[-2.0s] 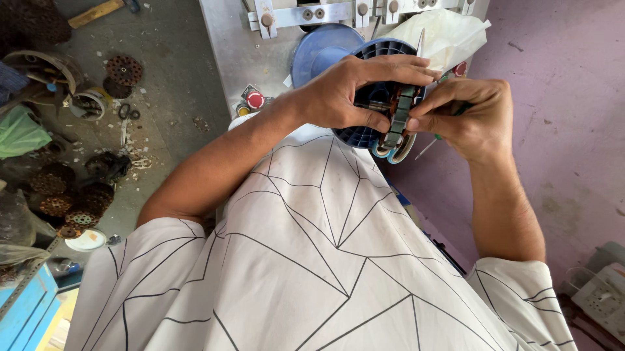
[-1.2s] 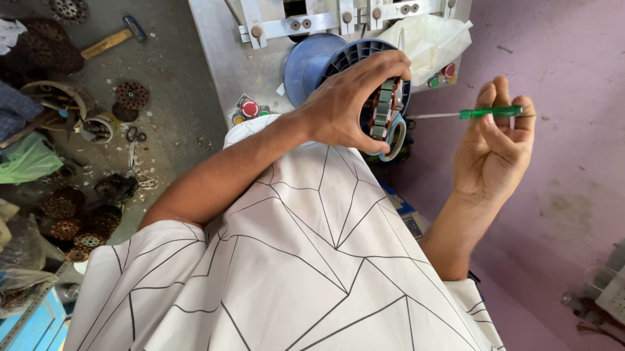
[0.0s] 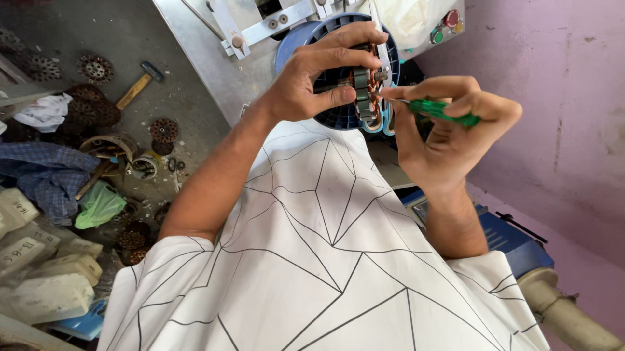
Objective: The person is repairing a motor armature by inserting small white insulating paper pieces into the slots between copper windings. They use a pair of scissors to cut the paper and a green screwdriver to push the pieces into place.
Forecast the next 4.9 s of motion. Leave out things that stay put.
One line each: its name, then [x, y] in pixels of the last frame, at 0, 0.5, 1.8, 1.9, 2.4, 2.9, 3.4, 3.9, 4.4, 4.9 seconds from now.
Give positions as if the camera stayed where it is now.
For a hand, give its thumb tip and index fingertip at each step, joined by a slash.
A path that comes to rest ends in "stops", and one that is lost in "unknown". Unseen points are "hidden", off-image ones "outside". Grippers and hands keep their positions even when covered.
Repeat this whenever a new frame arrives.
copper-wound motor armature: [365, 86] [362, 90] [366, 80] [367, 82] [396, 60] stops
green screwdriver: [430, 108] [426, 70] [422, 14] [418, 19] [569, 18] [443, 20] [450, 17] [455, 10] hidden hidden
blue-handled scissors: [386, 76] [386, 76] [386, 76] [386, 76] [386, 76] [386, 76] [386, 76] [386, 76] [386, 76] [407, 57]
small white insulating paper piece: hidden hidden hidden hidden hidden hidden hidden outside [429, 14] [388, 55]
left hand: [358, 99]/[375, 68] [355, 97]/[373, 74] [359, 82]/[376, 59] [361, 87]/[379, 60] [345, 31]/outside [306, 60]/[301, 57] [332, 48]/[328, 41] [383, 65]/[386, 58] [441, 86]/[435, 79] [396, 58]/[403, 34]
right hand: [403, 97]/[458, 108] [397, 69]/[460, 56] [393, 32]/outside [393, 34]/outside outside [432, 17]/[433, 14] outside outside/[445, 3] [423, 95]/[434, 80] [399, 103]/[426, 80]

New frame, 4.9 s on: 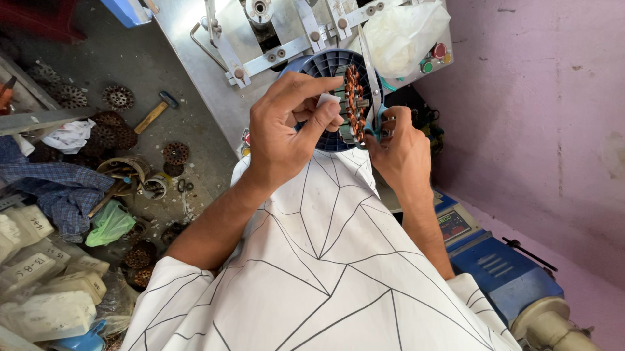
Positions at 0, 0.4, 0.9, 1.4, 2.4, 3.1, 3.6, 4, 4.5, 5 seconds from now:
green screwdriver: hidden hidden [403, 182] [391, 187] [400, 186] [402, 150] [380, 173] [387, 165] [380, 167] [393, 161]
blue-handled scissors: [376, 96] [427, 124] [374, 154] [361, 152] [371, 151] [366, 94] stops
small white insulating paper piece: [328, 101] [321, 90] [336, 89] [330, 81] [332, 84] [342, 137] [348, 144] [347, 141] [349, 142] [358, 146]
left hand: [335, 103]/[338, 84] [327, 93]/[332, 84] [334, 100]/[328, 65] [323, 81]/[323, 71] [327, 85]/[327, 78] [334, 135]/[333, 131] [342, 144]/[343, 141] [341, 143]/[344, 138] [342, 142]/[341, 138] [352, 152]/[353, 144]
right hand: [366, 137]/[388, 116] [395, 164]/[395, 146] [367, 194]/[366, 166] [353, 195]/[354, 171] [363, 187]/[367, 166] [364, 135]/[364, 129] [354, 144]/[352, 143] [353, 144]/[356, 138] [354, 140]/[354, 139] [361, 140]/[367, 137]

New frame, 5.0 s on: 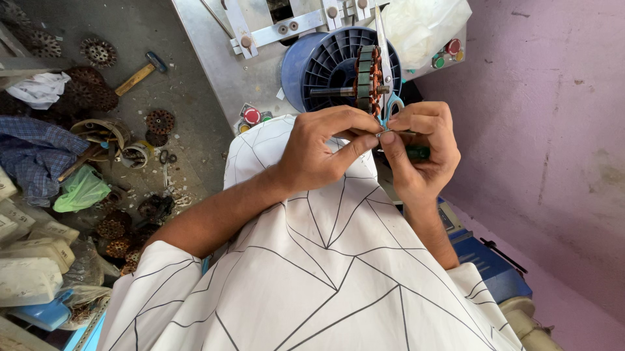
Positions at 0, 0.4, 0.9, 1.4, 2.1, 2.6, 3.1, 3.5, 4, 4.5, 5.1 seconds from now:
copper-wound motor armature: [368, 85] [368, 85] [368, 85] [368, 85] [368, 85] [369, 95] [366, 98] [363, 96] [362, 95] [363, 92] [364, 90]
green screwdriver: [417, 153] [414, 156] [409, 161] [399, 160] [417, 143] [416, 130] [415, 117] [414, 106] [415, 95] [419, 91] [419, 104]
small white insulating paper piece: [382, 133] [378, 133] [373, 127] [377, 119] [382, 107] [380, 106] [373, 104] [373, 99] hidden hidden hidden
left hand: [376, 139]/[377, 130] [375, 143]/[374, 132] [364, 131]/[370, 118] [362, 127]/[363, 123] [358, 118]/[372, 86] [365, 119]/[384, 90] [365, 106]/[381, 89] [360, 101]/[382, 72] [357, 119]/[380, 76] [355, 122]/[383, 71] [356, 119]/[380, 64]
right hand: [384, 126]/[393, 124] [379, 131]/[391, 131] [375, 129]/[381, 121] [372, 127]/[377, 125] [384, 115]/[395, 106] [382, 112]/[386, 110] [374, 113]/[373, 103] [376, 109]/[383, 99] [380, 101]/[382, 94] [381, 101]/[387, 92] [386, 104]/[384, 94]

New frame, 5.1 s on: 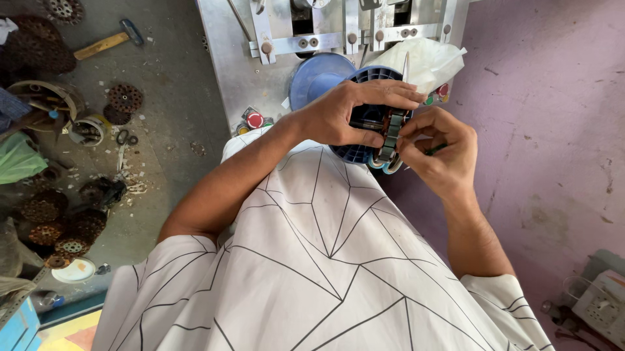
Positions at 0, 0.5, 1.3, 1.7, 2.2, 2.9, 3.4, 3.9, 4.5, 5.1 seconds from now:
copper-wound motor armature: [394, 127] [396, 125] [404, 130] [406, 132] [405, 134] [403, 134] [408, 133] [402, 131] [404, 131] [406, 134]
green screwdriver: [436, 148] [430, 151] [453, 145] [461, 151] [455, 149] [458, 151] [466, 151] [429, 116] [453, 119] [453, 145]
left hand: [379, 151]/[416, 109] [381, 147]/[414, 109] [393, 164]/[403, 135] [392, 162]/[402, 136] [391, 162]/[401, 136] [392, 167]/[401, 140] [386, 161]/[416, 128] [380, 153]/[411, 112] [382, 154]/[416, 115] [385, 157]/[408, 126]
right hand: [406, 141]/[407, 132] [402, 140]/[409, 130] [428, 144]/[496, 132] [423, 142]/[507, 153] [421, 143]/[513, 154] [420, 138]/[504, 153] [428, 138]/[494, 139] [399, 134]/[409, 127] [434, 124]/[440, 117] [435, 137]/[487, 135]

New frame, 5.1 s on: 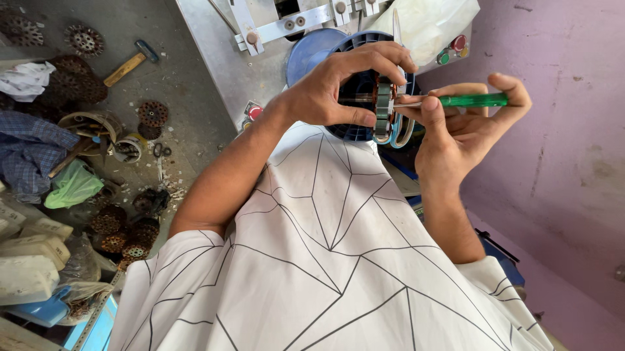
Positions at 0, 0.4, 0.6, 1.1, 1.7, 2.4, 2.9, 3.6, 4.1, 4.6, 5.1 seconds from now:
copper-wound motor armature: [385, 100] [384, 100] [386, 101] [380, 101] [383, 104] [380, 98] [387, 104] [387, 101] [381, 101] [382, 103] [397, 101]
green screwdriver: [452, 101] [463, 103] [436, 94] [425, 93] [420, 96] [452, 136] [425, 159] [470, 115] [458, 94] [453, 72] [502, 75]
left hand: [376, 129]/[394, 90] [375, 129]/[397, 87] [374, 129]/[395, 88] [373, 132]/[395, 84] [371, 121]/[395, 82] [387, 139]/[408, 63] [376, 116]/[396, 90] [380, 105]/[399, 88] [375, 113]/[396, 93] [375, 115]/[396, 89] [386, 106]/[411, 76]
right hand: [429, 96]/[493, 81] [439, 94]/[496, 88] [405, 103]/[413, 95] [391, 103]/[400, 100] [396, 107]/[406, 100] [425, 125]/[518, 134] [404, 137]/[445, 170] [445, 102]/[522, 104] [429, 92]/[499, 70] [419, 81]/[484, 30] [529, 41]/[539, 25]

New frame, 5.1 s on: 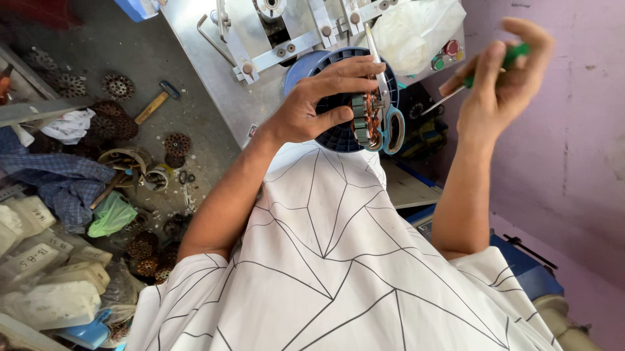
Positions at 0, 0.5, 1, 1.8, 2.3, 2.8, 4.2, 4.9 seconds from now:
green screwdriver: [474, 78] [432, 66] [419, 53] [426, 61] [442, 65] [459, 163] [409, 201] [425, 194]
blue-handled scissors: [385, 92] [385, 92] [385, 92] [385, 92] [385, 92] [385, 92] [380, 157] [399, 148]
small white insulating paper piece: hidden hidden hidden hidden [422, 53] [409, 140] [363, 85] [363, 93]
left hand: [358, 119]/[376, 89] [356, 85]/[377, 51] [351, 88]/[368, 57] [354, 87]/[365, 63] [356, 92]/[365, 70] [399, 145]/[402, 133] [357, 91]/[356, 81] [357, 97]/[357, 86]
right hand: [493, 44]/[501, 28] [403, 46]/[408, 39] [408, 49]/[411, 46] [415, 54]/[414, 48] [426, 52]/[428, 47] [421, 138]/[427, 126] [367, 204]/[373, 180] [383, 193]/[389, 172]

